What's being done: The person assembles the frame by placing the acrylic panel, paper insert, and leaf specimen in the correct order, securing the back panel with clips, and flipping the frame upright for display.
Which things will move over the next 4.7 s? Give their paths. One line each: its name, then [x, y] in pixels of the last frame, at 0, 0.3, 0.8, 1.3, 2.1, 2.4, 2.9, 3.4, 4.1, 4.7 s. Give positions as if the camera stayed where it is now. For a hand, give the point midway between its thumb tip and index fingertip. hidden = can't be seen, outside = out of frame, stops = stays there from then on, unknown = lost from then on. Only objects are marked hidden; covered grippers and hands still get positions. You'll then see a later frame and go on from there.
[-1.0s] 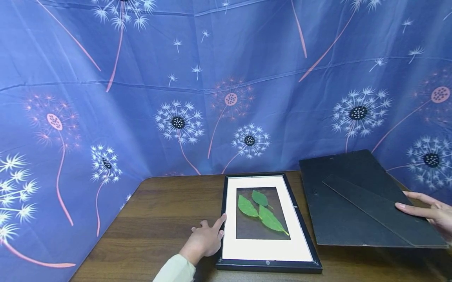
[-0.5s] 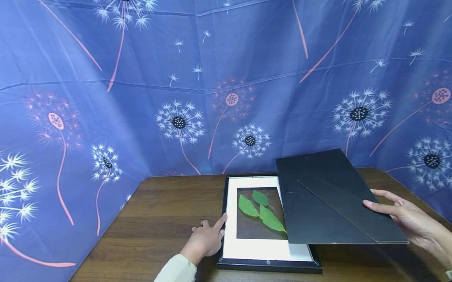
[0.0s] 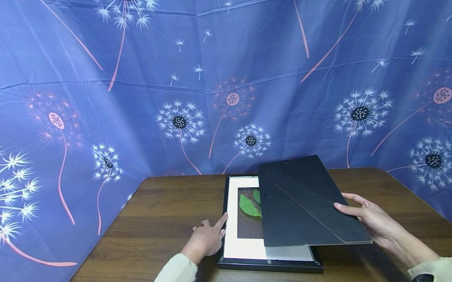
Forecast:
black frame back panel with stand: [310, 202] [296, 204] [281, 209] [274, 211] [265, 213] stops

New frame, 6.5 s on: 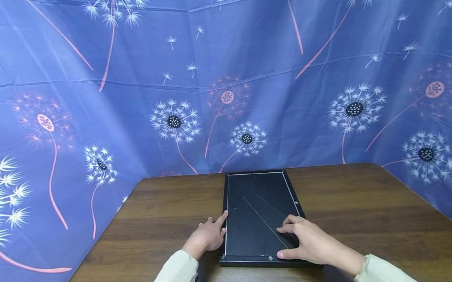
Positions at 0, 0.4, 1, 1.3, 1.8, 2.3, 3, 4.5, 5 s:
right hand: [282, 248] [282, 249] [281, 248] [281, 247] [282, 249] [281, 247] [281, 245] [306, 222] [305, 225]

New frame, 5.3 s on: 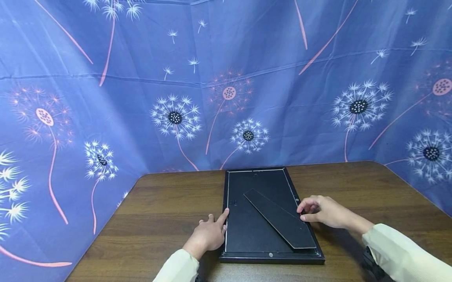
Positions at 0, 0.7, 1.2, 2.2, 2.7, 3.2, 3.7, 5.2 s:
right hand: [305, 220] [306, 217] [310, 230] [312, 231] [311, 227] [307, 224] [306, 222] [298, 194]

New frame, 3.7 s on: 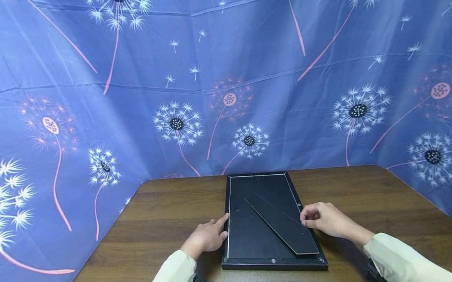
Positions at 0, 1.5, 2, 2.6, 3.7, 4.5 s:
right hand: [308, 226] [299, 199] [294, 194] [295, 194] [305, 223] [307, 218]

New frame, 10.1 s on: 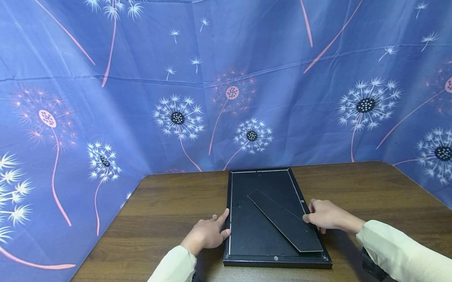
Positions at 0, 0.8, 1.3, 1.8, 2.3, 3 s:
right hand: [314, 219] [315, 217] [304, 191] [299, 190] stops

